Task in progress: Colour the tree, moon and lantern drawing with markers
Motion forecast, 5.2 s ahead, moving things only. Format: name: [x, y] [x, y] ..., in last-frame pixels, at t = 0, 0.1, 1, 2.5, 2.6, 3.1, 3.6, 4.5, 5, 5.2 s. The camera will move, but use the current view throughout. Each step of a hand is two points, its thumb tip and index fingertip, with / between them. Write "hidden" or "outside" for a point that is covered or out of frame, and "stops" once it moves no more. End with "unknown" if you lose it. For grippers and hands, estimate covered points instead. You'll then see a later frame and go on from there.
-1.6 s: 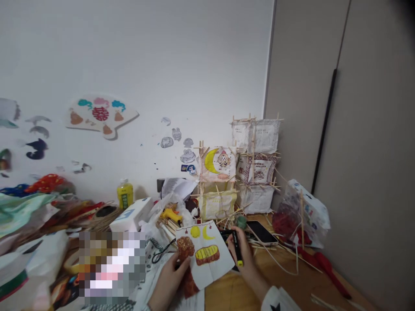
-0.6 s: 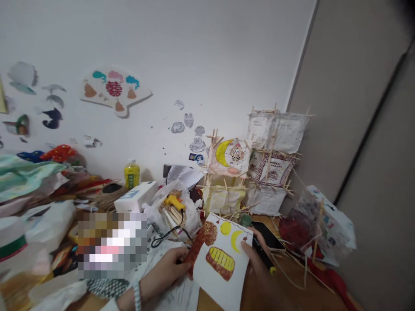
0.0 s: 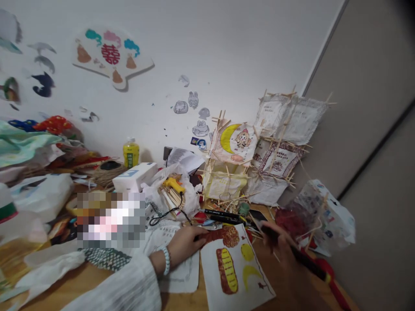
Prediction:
paper drawing of tree, moon and lantern: [233, 268] [233, 265] [225, 259] stops
black marker with yellow end: [295, 254] [287, 253] [230, 249] stops
left hand: [207, 239]/[213, 237] [205, 241]/[212, 234] [199, 245]/[207, 237] stops

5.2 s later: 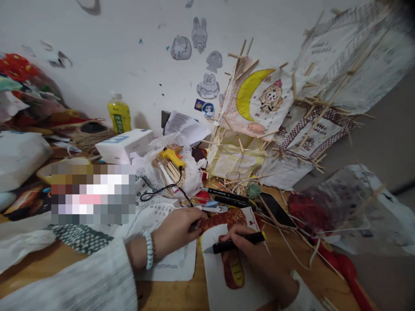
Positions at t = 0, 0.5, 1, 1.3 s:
right hand: [229, 234]/[225, 243] [229, 233]/[225, 243] [242, 228]/[225, 233] [230, 252]/[221, 244]

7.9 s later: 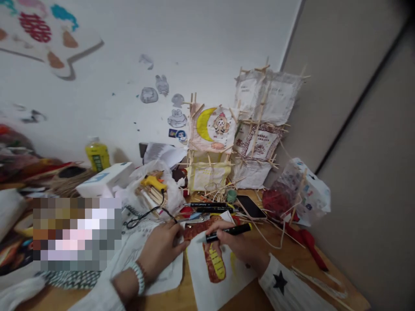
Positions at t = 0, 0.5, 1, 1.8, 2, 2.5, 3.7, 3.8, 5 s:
black marker with yellow end: [227, 232] [220, 255] [223, 258] [223, 260] [222, 261] [223, 260] [220, 263] [220, 263] [222, 266]
left hand: [187, 242]/[181, 240] [187, 244]/[183, 240] [190, 250]/[183, 241] [191, 250]/[183, 241] [190, 251]/[183, 242] stops
right hand: [216, 233]/[208, 237] [203, 258]/[203, 265] [204, 263]/[202, 267] [205, 265]/[201, 266] [205, 266]/[201, 265] [204, 265]/[203, 272] [203, 268]/[198, 268] [203, 269]/[198, 269] [205, 274]/[199, 274]

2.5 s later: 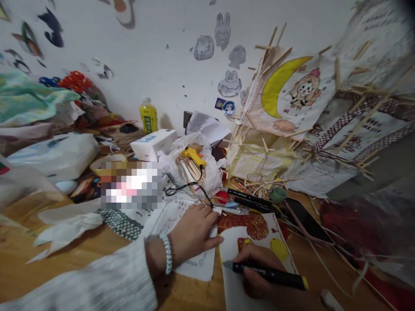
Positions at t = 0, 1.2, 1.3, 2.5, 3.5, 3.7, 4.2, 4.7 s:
black marker with yellow end: [267, 275] [261, 274] [262, 275] [263, 280] [265, 281] [265, 283] [264, 280] [264, 285]
right hand: [242, 268]/[236, 272] [239, 270]/[231, 263] [238, 271]/[230, 264] [240, 278]/[231, 271] [241, 281]/[231, 271] [241, 282]/[231, 272] [243, 281]/[233, 275] [241, 287]/[233, 283]

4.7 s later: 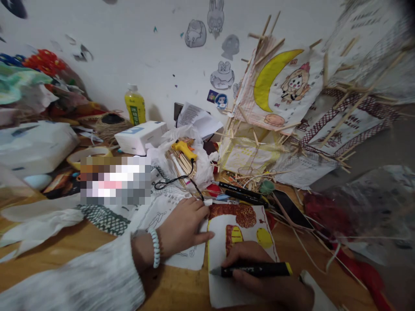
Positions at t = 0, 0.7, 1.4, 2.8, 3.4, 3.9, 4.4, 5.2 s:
black marker with yellow end: [252, 270] [254, 271] [254, 275] [256, 278] [254, 278] [253, 282] [252, 281] [252, 278]
right hand: [230, 273]/[222, 271] [231, 274]/[222, 270] [230, 278]/[222, 273] [232, 285]/[223, 283] [233, 285]/[224, 283] [234, 297]/[225, 295] [233, 295]/[223, 295] [233, 291]/[224, 290]

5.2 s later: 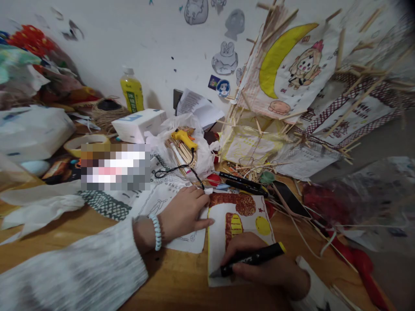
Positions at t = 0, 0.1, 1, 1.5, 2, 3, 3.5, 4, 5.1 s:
paper drawing of tree, moon and lantern: [237, 233] [237, 233] [237, 233] [237, 233] [237, 233] [237, 233] [243, 238] [227, 246] [224, 214]
black marker with yellow end: [250, 260] [250, 264] [249, 260] [250, 260] [251, 263] [255, 213] [291, 214] [268, 213] hidden
left hand: [215, 221]/[207, 209] [215, 221]/[207, 209] [214, 221]/[206, 208] [214, 221]/[206, 208] [215, 221]/[207, 208] [206, 198]/[210, 199] unknown
right hand: [232, 272]/[222, 270] [233, 279]/[223, 276] [230, 272]/[221, 271] [230, 269]/[221, 270] [232, 278]/[223, 279] [259, 210]/[252, 196] [274, 200]/[278, 190] [264, 200]/[263, 191] unknown

